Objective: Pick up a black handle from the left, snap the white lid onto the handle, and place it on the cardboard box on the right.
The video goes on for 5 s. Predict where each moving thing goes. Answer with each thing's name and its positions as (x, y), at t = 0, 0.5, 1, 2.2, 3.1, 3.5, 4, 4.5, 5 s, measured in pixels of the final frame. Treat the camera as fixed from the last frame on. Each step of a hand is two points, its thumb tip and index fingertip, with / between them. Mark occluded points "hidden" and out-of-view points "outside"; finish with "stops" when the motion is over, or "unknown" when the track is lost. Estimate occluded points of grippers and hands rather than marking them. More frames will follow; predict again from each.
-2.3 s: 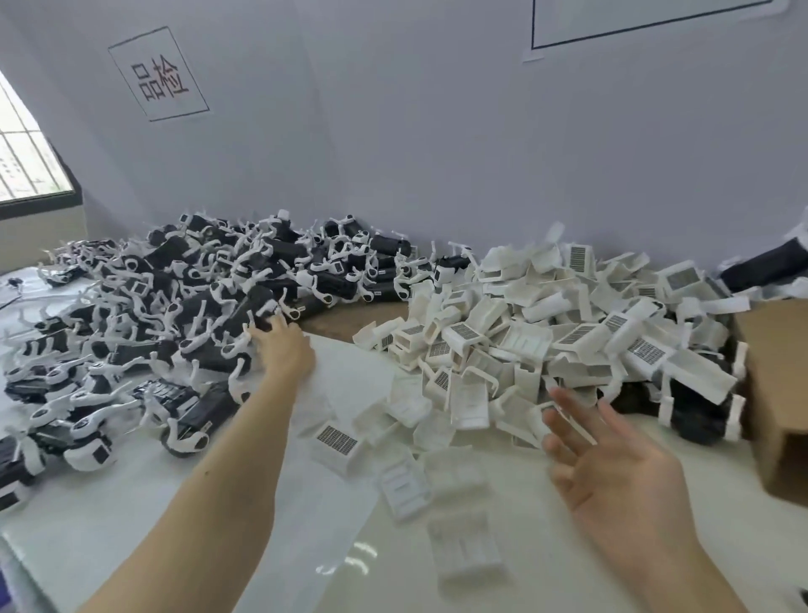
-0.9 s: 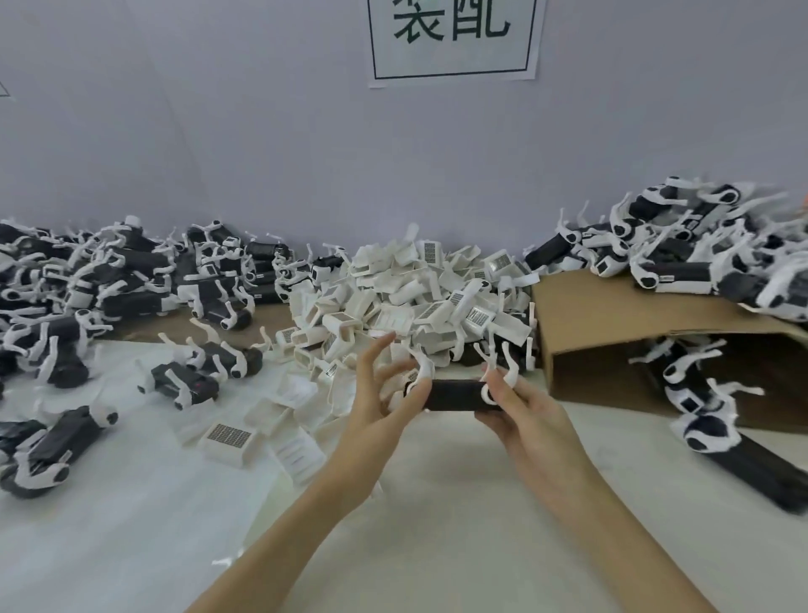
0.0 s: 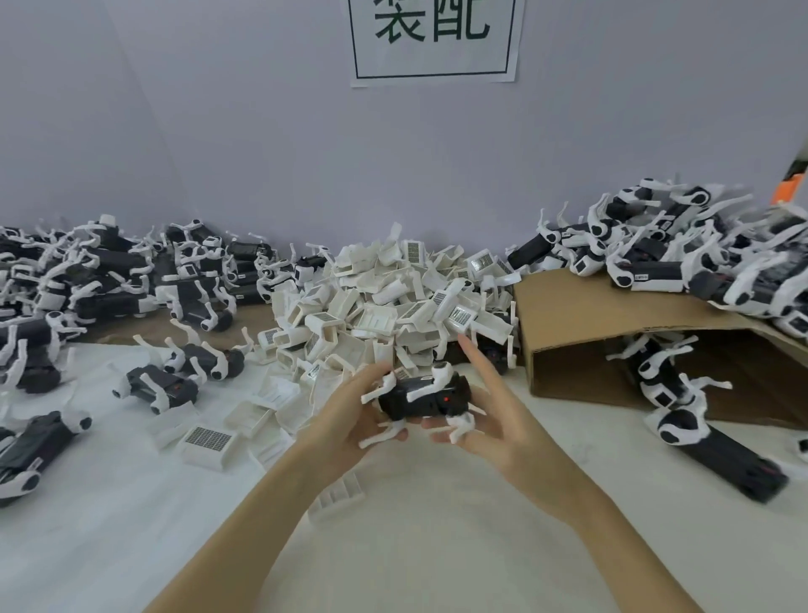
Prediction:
black handle with white legs: (425, 398) (444, 389) (455, 404) (443, 380) (435, 388) (458, 409) (426, 388) (355, 398) (333, 383)
left hand: (399, 371)/(405, 390) (413, 372)/(413, 346) (454, 401)/(457, 375) (427, 397)/(417, 343) (442, 400)/(415, 371) (475, 420)/(456, 386) (404, 359)/(409, 366) (304, 333)/(338, 364) (279, 335)/(317, 353)
right hand: (449, 430)/(452, 345) (459, 399)/(462, 356) (444, 430)/(438, 385) (468, 400)/(486, 335) (460, 404)/(464, 360) (467, 431)/(442, 381) (442, 409)/(446, 371) (383, 458)/(406, 376) (412, 423)/(400, 404)

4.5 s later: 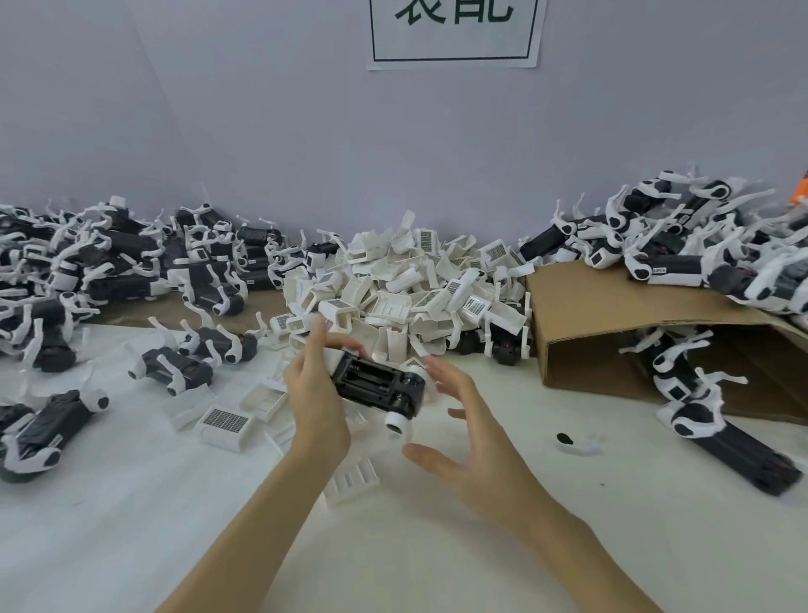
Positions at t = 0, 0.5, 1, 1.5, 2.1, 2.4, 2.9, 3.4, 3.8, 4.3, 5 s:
black handle with white legs: (374, 383) (352, 368) (439, 418) (448, 422) (445, 428) (449, 415) (437, 388) (449, 390) (452, 388) (444, 405) (465, 406)
white lid with grid label: hidden (418, 377) (497, 380) (470, 402) (446, 409) (451, 414) (444, 397) (446, 400) (450, 398) (447, 408) (470, 390)
left hand: (325, 317)/(358, 349) (298, 319)/(336, 338) (390, 340)/(423, 376) (408, 349)/(436, 379) (415, 344)/(433, 375) (441, 365)/(438, 361) (452, 410)/(444, 360) (450, 408)/(451, 372) (453, 406)/(450, 379) (443, 386)/(443, 348) (436, 388)/(431, 375)
right hand: (403, 443)/(425, 363) (428, 410)/(415, 391) (487, 374)/(496, 368) (490, 377)/(488, 417) (463, 397)/(438, 395) (460, 406)/(444, 391) (456, 405)/(452, 369) (449, 418)/(457, 382) (450, 414)/(460, 386) (460, 395)/(458, 377) (484, 370)/(468, 373)

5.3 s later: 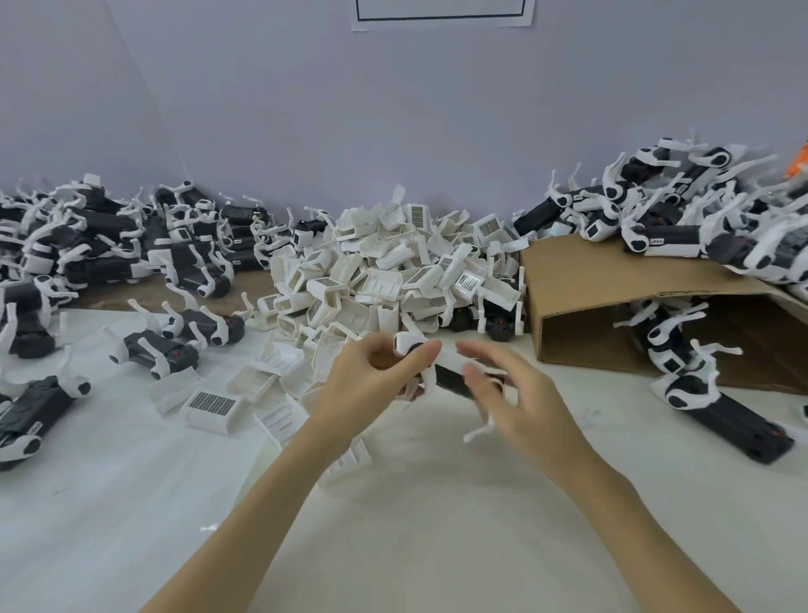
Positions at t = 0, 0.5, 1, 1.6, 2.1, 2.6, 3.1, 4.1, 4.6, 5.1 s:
black handle with white legs: (448, 377) (454, 377) (459, 354) (466, 374) (424, 362) (454, 314) hidden hidden hidden hidden
white lid with grid label: (454, 360) (457, 364) (471, 344) (449, 346) (432, 348) (459, 295) hidden hidden hidden hidden
black handle with white legs: (208, 327) (208, 327) (208, 327) (208, 327) (208, 327) (208, 327) (208, 327) (389, 306) (464, 340) (460, 349)
left hand: (437, 341)/(420, 360) (453, 381)/(448, 349) (475, 376)/(435, 302) (455, 350)/(457, 350) (407, 323)/(409, 327) (363, 302)/(377, 281) (404, 340)/(398, 351) (374, 300)/(383, 301) (455, 353)/(447, 307) (442, 331)/(405, 298)
right hand: (462, 363)/(455, 345) (453, 393)/(462, 356) (463, 382)/(466, 326) (456, 391)/(445, 346) (460, 373)/(452, 351) (487, 298)/(478, 339) (520, 307)/(461, 320) (435, 360)/(445, 326) (475, 329)/(474, 333) (494, 322)/(459, 334)

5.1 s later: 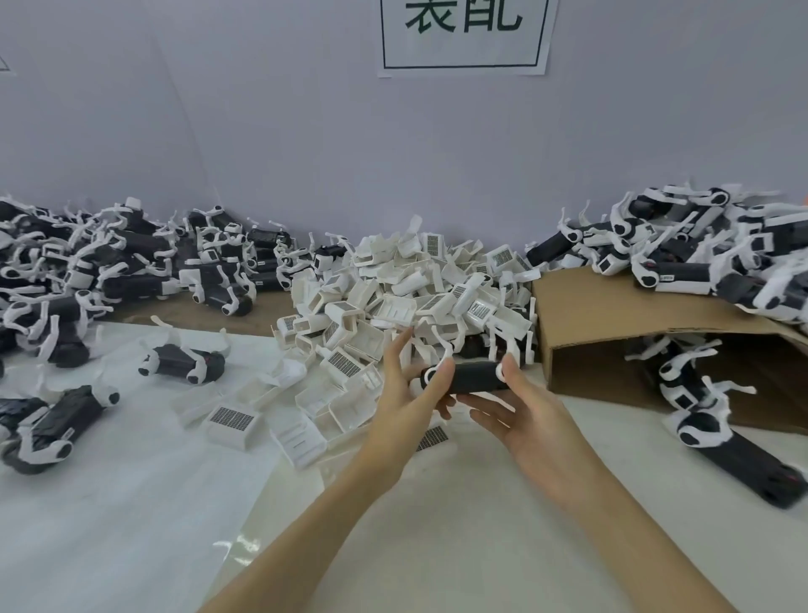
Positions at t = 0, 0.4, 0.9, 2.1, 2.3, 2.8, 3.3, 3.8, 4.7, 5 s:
black handle with white legs: (470, 377) (475, 380) (466, 385) (465, 395) (464, 393) (452, 374) (489, 407) (480, 394) (471, 377) (489, 409)
left hand: (453, 358)/(419, 324) (460, 392)/(451, 337) (428, 344)/(436, 351) (444, 430)/(450, 360) (443, 423)/(447, 363) (475, 399)/(444, 350) (478, 381)/(482, 379) (497, 418)/(473, 358) (490, 411)/(448, 355) (514, 480)/(483, 384)
right hand: (504, 351)/(469, 362) (513, 405)/(491, 354) (523, 418)/(479, 367) (484, 432)/(493, 370) (487, 432)/(495, 370) (517, 409)/(489, 405) (487, 428)/(475, 375) (480, 419)/(491, 370) (504, 381)/(495, 379) (496, 392)/(488, 371)

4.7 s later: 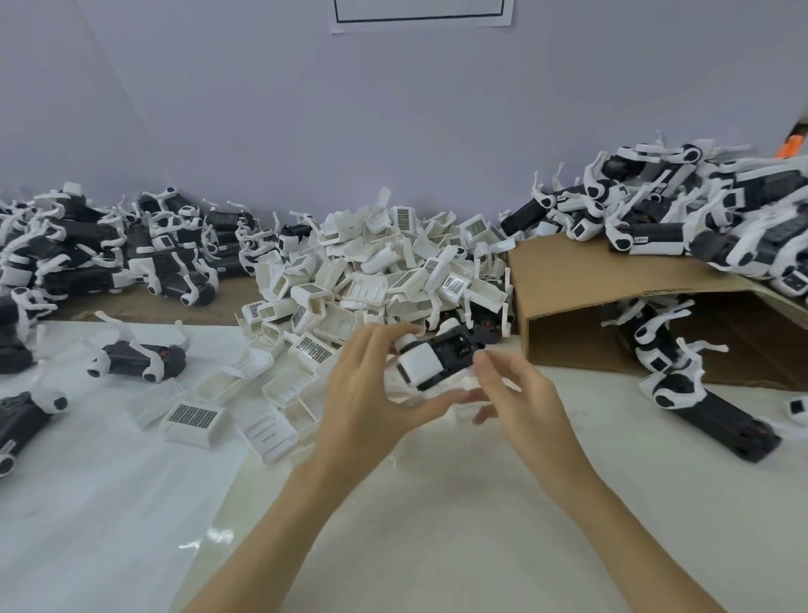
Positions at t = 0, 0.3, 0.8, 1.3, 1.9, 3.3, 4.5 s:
black handle with white legs: (442, 355) (462, 388) (467, 415) (450, 368) (459, 371) (370, 350) (420, 391)
white lid with grid label: hidden hidden hidden hidden hidden (471, 374) (471, 356)
left hand: (464, 390)/(418, 334) (492, 458)/(456, 362) (445, 364)/(458, 378) (415, 337)/(424, 354) (468, 412)/(466, 360) (339, 314)/(347, 322) (402, 348)/(407, 355)
right hand: (477, 357)/(470, 355) (470, 369)/(462, 348) (454, 381)/(450, 363) (487, 345)/(471, 375) (489, 346)/(461, 371) (485, 379)/(482, 383) (490, 365)/(481, 348)

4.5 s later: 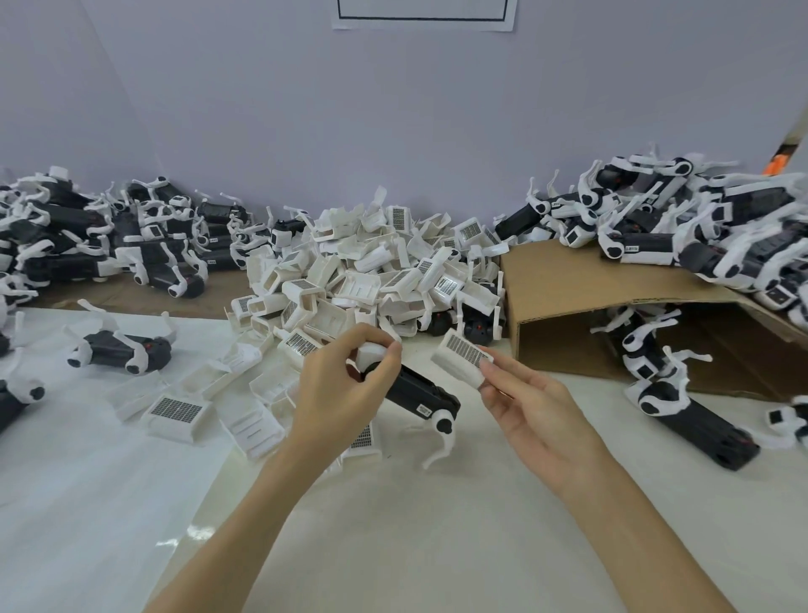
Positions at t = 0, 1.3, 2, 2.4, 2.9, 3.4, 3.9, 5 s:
black handle with white legs: (410, 391) (429, 388) (433, 385) (433, 381) (454, 402) (439, 370) (442, 372) (428, 392)
white lid with grid label: (462, 358) (437, 371) (436, 366) (434, 363) (466, 395) (441, 385) (442, 386) (433, 398)
left hand: (394, 347)/(398, 355) (430, 403)/(437, 356) (436, 396)/(428, 350) (436, 391)/(426, 348) (451, 404)/(465, 367) (437, 393)/(430, 345) (434, 388)/(423, 355) (426, 369)/(425, 347)
right hand: (481, 367)/(472, 350) (430, 409)/(440, 358) (442, 400)/(449, 353) (441, 393)/(451, 348) (472, 393)/(446, 385) (439, 401)/(447, 356) (441, 400)/(449, 372) (446, 385)/(457, 340)

